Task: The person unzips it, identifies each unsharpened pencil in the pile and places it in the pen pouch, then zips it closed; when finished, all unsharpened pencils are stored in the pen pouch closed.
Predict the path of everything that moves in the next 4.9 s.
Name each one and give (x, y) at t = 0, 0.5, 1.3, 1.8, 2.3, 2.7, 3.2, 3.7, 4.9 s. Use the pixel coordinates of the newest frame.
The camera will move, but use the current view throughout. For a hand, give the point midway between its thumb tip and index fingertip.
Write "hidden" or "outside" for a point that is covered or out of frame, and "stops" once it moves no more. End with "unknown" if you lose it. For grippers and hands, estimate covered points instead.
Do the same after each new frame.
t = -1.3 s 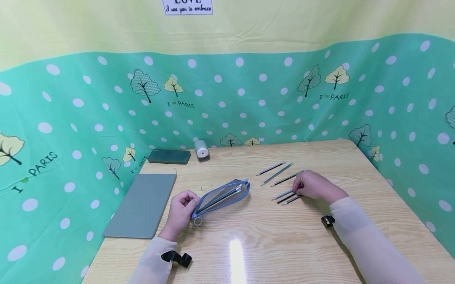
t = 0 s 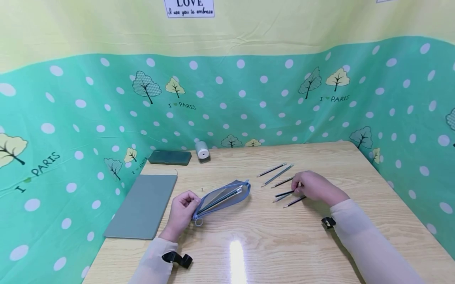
dark unsharpened pencil: (293, 192) (285, 185) (277, 183) (264, 184) (253, 183) (245, 182) (238, 187) (232, 195) (228, 203)
right hand: (294, 192) (288, 187) (272, 186) (260, 188) (250, 187) (243, 184) (240, 189) (234, 195) (229, 202)

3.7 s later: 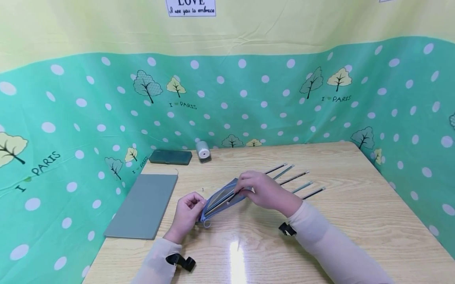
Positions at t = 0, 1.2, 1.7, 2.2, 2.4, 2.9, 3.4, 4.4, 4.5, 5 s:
dark unsharpened pencil: (233, 196) (229, 203) (229, 203) (227, 203) (226, 203) (227, 204) (225, 205) hidden hidden hidden
left hand: (202, 204) (203, 206) (202, 205) (202, 205) (200, 204) (199, 204) (196, 203) (191, 199) stops
right hand: (235, 196) (230, 202) (230, 204) (233, 200) (236, 196) (249, 185) (247, 195) (250, 181) stops

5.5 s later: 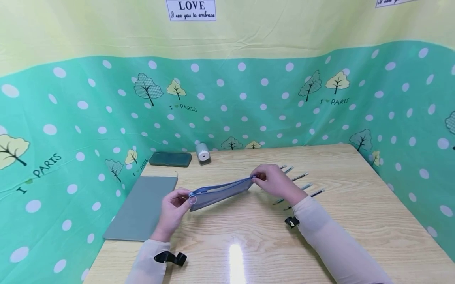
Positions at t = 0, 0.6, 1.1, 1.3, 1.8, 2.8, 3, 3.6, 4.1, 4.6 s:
left hand: (190, 198) (194, 201) (203, 199) (207, 199) (219, 205) (221, 206) (220, 206) (216, 205) (211, 204) (198, 197)
right hand: (248, 180) (249, 184) (242, 185) (237, 191) (230, 204) (228, 211) (231, 204) (231, 200) (232, 198) (240, 193)

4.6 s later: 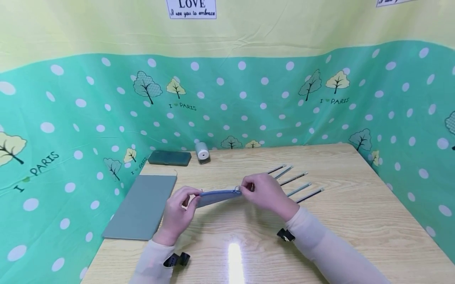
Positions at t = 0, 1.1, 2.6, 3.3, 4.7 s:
left hand: (197, 196) (186, 195) (185, 200) (188, 211) (188, 219)
right hand: (239, 192) (262, 182) (256, 198) (256, 212) (257, 223)

